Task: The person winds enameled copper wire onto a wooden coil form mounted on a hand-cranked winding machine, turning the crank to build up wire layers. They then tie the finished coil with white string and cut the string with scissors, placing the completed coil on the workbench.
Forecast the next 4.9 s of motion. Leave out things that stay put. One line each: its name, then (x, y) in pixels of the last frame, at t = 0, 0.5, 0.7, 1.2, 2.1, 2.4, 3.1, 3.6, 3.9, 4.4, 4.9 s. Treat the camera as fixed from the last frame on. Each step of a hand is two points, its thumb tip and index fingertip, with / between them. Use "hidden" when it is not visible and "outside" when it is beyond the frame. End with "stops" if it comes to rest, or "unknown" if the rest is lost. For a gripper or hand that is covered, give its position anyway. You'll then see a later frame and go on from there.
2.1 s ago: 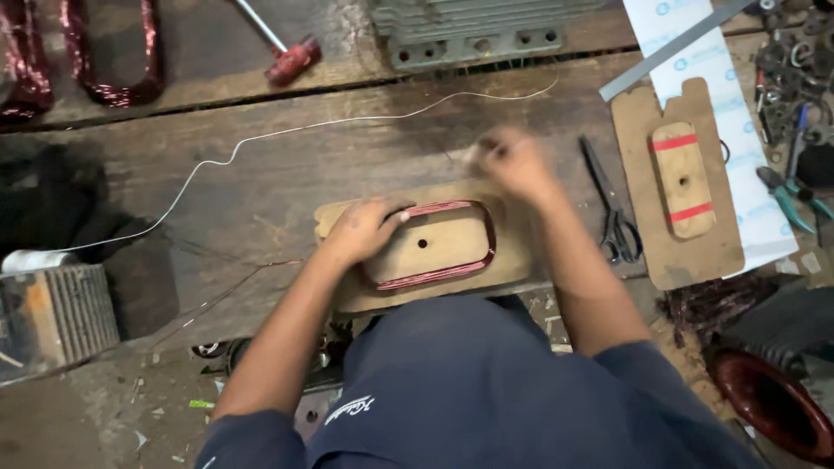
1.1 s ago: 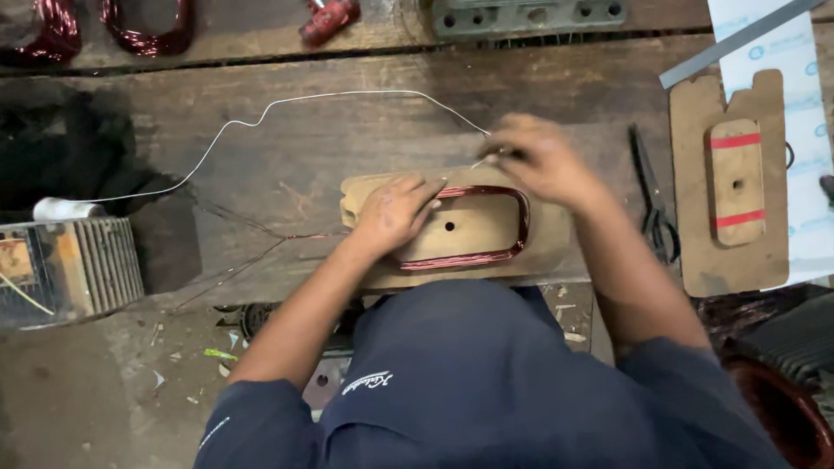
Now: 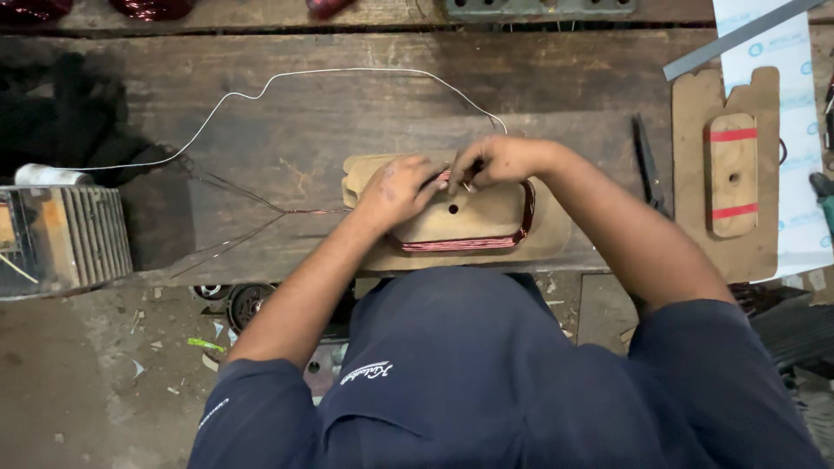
left hand: (441, 184)/(443, 169) (439, 187)/(442, 169) (441, 187)/(442, 168) (442, 191)/(445, 173) (443, 192)/(447, 167) (441, 189)/(442, 170) (439, 187)/(443, 165) (442, 185)/(443, 167) (438, 187)/(441, 169) (447, 164)/(452, 149) (441, 114)/(448, 116)
right hand: (476, 190)/(455, 191) (472, 165)/(466, 159) (475, 165)/(462, 152) (492, 142)/(482, 126) (470, 168)/(452, 161) (475, 186)/(460, 180) (467, 193)/(451, 191) (469, 174)/(457, 171) (465, 165)/(452, 159) (464, 167)/(452, 154) (470, 182)/(457, 169)

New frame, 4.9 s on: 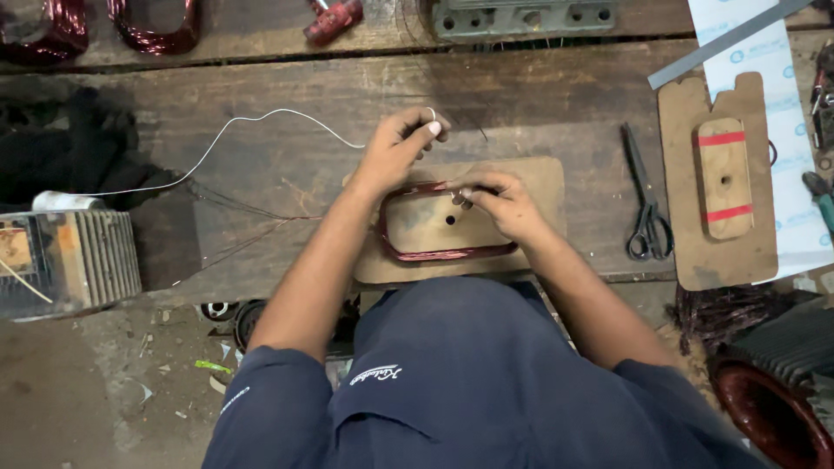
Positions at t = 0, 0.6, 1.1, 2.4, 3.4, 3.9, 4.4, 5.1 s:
white string: (276, 111) (275, 124) (293, 151) (299, 145) stops
left hand: (434, 130)/(442, 132) (456, 129)/(464, 131) (486, 116)/(495, 118) (442, 175)/(442, 160) (438, 175)/(439, 170) (443, 166)/(434, 161) (453, 169)/(452, 167) (447, 156)/(443, 153)
right hand: (465, 194)/(452, 182) (467, 162)/(468, 149) (462, 176)/(460, 168) (468, 167)/(469, 162) (463, 169)/(467, 160) (451, 236)/(441, 222) (456, 211)/(452, 206) (449, 209)/(447, 208)

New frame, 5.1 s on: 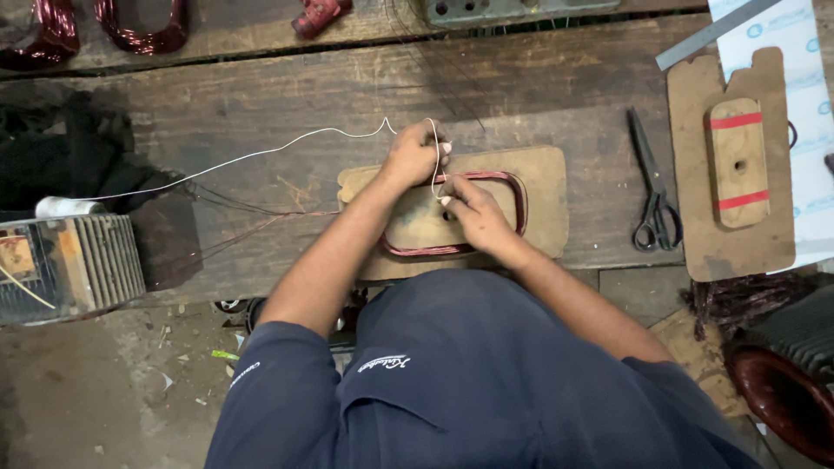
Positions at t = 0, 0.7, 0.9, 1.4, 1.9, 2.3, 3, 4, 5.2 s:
white string: (300, 137) (301, 136) (303, 138) (304, 138) (300, 139) (295, 143) (295, 165) (314, 166) (312, 165)
left hand: (446, 147)/(443, 143) (464, 156)/(464, 150) (462, 162)/(464, 152) (457, 154)/(456, 151) (455, 169)/(449, 156) (459, 176)/(458, 168) (457, 179)/(454, 169) (453, 172)/(447, 171) (447, 166)/(439, 157)
right hand: (448, 202)/(447, 201) (447, 214)/(448, 208) (446, 208)/(449, 203) (448, 217)/(446, 212) (447, 216)/(444, 214) (468, 223)/(466, 216) (473, 130)/(468, 119) (469, 188)/(472, 171) (449, 174)/(452, 165)

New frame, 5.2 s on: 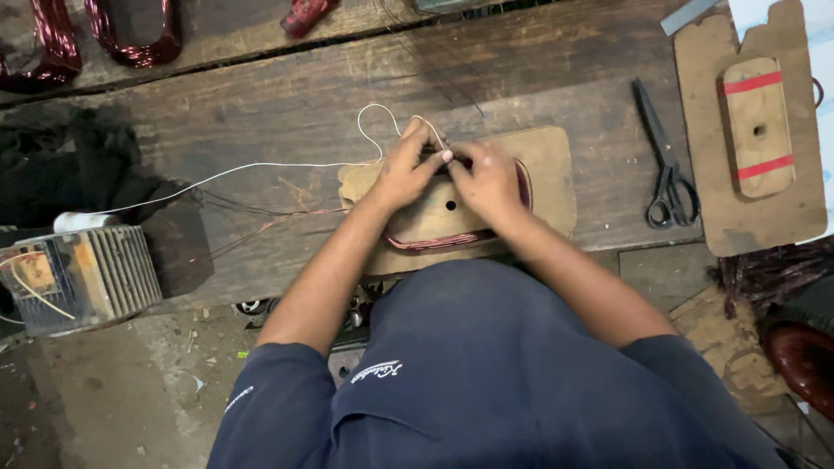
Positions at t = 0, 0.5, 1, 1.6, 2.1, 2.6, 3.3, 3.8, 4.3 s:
white string: (313, 164) (313, 164) (311, 164) (311, 164) (314, 164) (309, 163) (298, 155) (315, 137) (308, 140)
black scissors: (667, 164) (667, 164) (667, 164) (667, 164) (667, 164) (667, 164) (667, 164) (665, 156) (627, 191)
left hand: (447, 155)/(439, 146) (448, 152)/(440, 143) (446, 151)/(435, 146) (435, 134)/(430, 139) (452, 135)/(444, 132) (453, 121)/(444, 119) (431, 145)/(414, 134) (417, 139)/(411, 138) (417, 130)/(417, 137)
right hand: (451, 163)/(453, 153) (450, 165)/(453, 156) (464, 166)/(463, 160) (456, 188)/(461, 188) (451, 192)/(461, 182) (465, 171)/(460, 174) (443, 129)/(447, 119) (646, 193)/(675, 176) (640, 235)/(620, 215)

